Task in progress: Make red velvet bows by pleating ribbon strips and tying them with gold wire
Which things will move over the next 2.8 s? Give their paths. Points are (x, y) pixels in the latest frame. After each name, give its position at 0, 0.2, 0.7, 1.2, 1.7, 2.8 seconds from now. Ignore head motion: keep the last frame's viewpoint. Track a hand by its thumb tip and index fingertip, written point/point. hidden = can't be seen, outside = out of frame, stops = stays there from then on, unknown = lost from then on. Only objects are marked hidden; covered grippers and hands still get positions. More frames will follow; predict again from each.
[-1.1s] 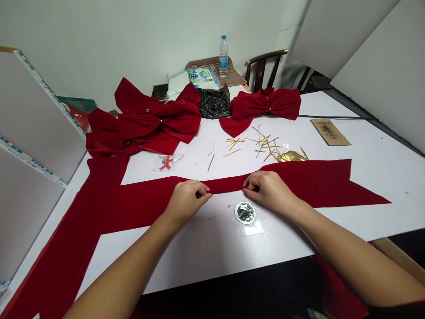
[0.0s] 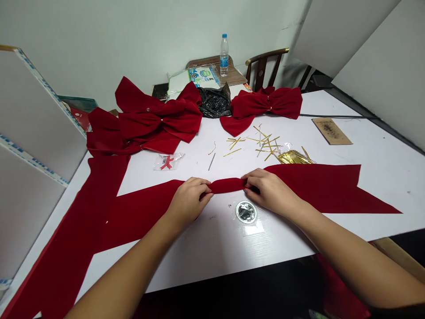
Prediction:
left hand: (210, 192)/(210, 196) (211, 191)/(210, 196) (210, 188)/(206, 193) (208, 186)/(206, 186) (230, 193)/(231, 179) (230, 185)/(229, 191)
right hand: (248, 188)/(249, 193) (248, 188)/(252, 193) (248, 186)/(255, 191) (247, 183)/(240, 179) (245, 184)/(240, 184) (237, 186)/(235, 186)

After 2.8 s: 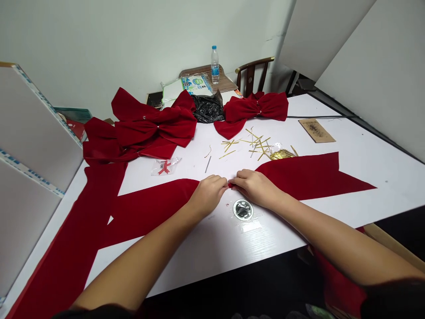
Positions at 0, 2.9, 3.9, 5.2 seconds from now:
red velvet ribbon strip with notched ends: (230, 184) hidden (222, 145) (225, 141)
red velvet bow loops: hidden (150, 44) (180, 94) (187, 103)
left hand: (227, 186)/(226, 191) (193, 72)/(181, 76) (221, 108)/(213, 107) (190, 92)/(192, 100)

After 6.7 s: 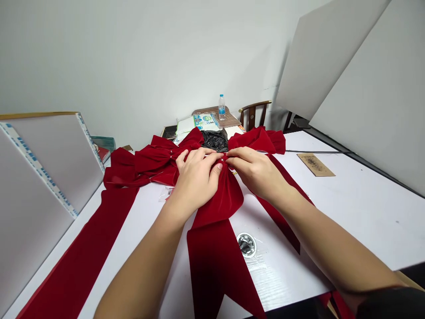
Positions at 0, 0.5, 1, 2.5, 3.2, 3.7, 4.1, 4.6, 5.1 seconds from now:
red velvet ribbon strip with notched ends: (224, 182) (229, 182) (228, 184) (225, 185) (226, 185) (226, 184) (227, 182) (229, 184) (248, 148)
red velvet bow loops: (222, 159) (225, 160) (224, 162) (224, 162) (226, 162) (225, 159) (227, 159) (228, 159) (261, 95)
left hand: (219, 164)/(224, 158) (223, 166)/(226, 157) (217, 167)/(221, 162) (221, 164)/(225, 160) (219, 166)/(223, 164) (218, 165)/(220, 167) (219, 166)/(221, 168) (224, 166)/(220, 177) (204, 160)/(209, 160)
right hand: (232, 163)/(227, 163) (231, 163)/(226, 164) (232, 164)/(228, 167) (229, 165)/(226, 169) (234, 162)/(230, 166) (234, 160)/(231, 163) (234, 160)/(230, 162) (232, 157)/(231, 160) (267, 96)/(261, 94)

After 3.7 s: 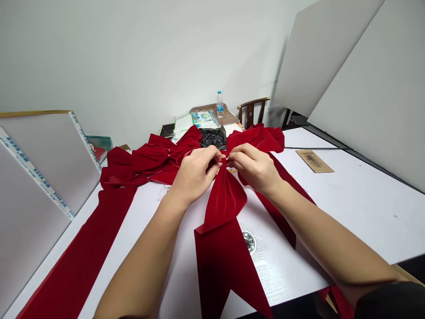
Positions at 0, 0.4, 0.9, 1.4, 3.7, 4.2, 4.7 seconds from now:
red velvet ribbon strip with notched ends: (225, 182) (226, 179) (228, 181) (247, 145) (259, 57) (255, 65) (270, 73)
red velvet bow loops: (224, 156) (225, 156) (226, 156) (260, 89) hidden hidden outside
left hand: (217, 163)/(218, 164) (217, 164)/(220, 166) (222, 163)/(219, 174) (202, 157)/(208, 157) (248, 168)/(246, 165) (250, 170)/(247, 170) (244, 169)/(232, 179)
right hand: (233, 157)/(230, 161) (233, 157)/(229, 159) (231, 154)/(230, 157) (266, 90)/(260, 89) unknown

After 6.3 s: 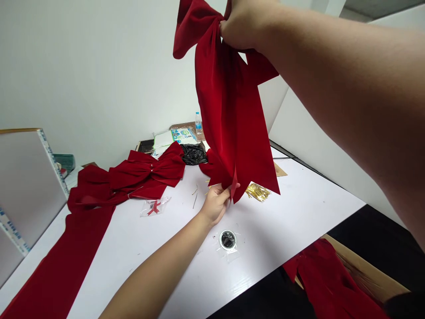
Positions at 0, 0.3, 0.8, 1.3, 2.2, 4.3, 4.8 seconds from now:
red velvet ribbon strip with notched ends: (232, 115) (233, 120) (239, 128) (242, 123) (247, 127) (249, 216) (244, 219)
red velvet bow loops: (214, 25) (218, 35) (243, 47) (240, 41) hidden (237, 174) (232, 178)
gold wire tie: hidden hidden hidden hidden hidden (202, 180) (229, 187)
left hand: (235, 187)/(235, 185) (232, 183)/(227, 185) (232, 184)/(226, 183) (237, 183)/(232, 181) (243, 192)/(229, 205) (204, 180)/(201, 186) (227, 187)/(227, 192)
right hand: (227, 41)/(229, 30) (231, 52)/(235, 27) (258, 63)/(258, 43) (251, 57)/(255, 35) unknown

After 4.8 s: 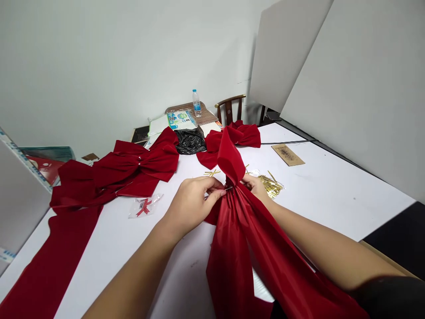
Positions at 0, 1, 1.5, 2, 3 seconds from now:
red velvet bow loops: (231, 175) (223, 173) stops

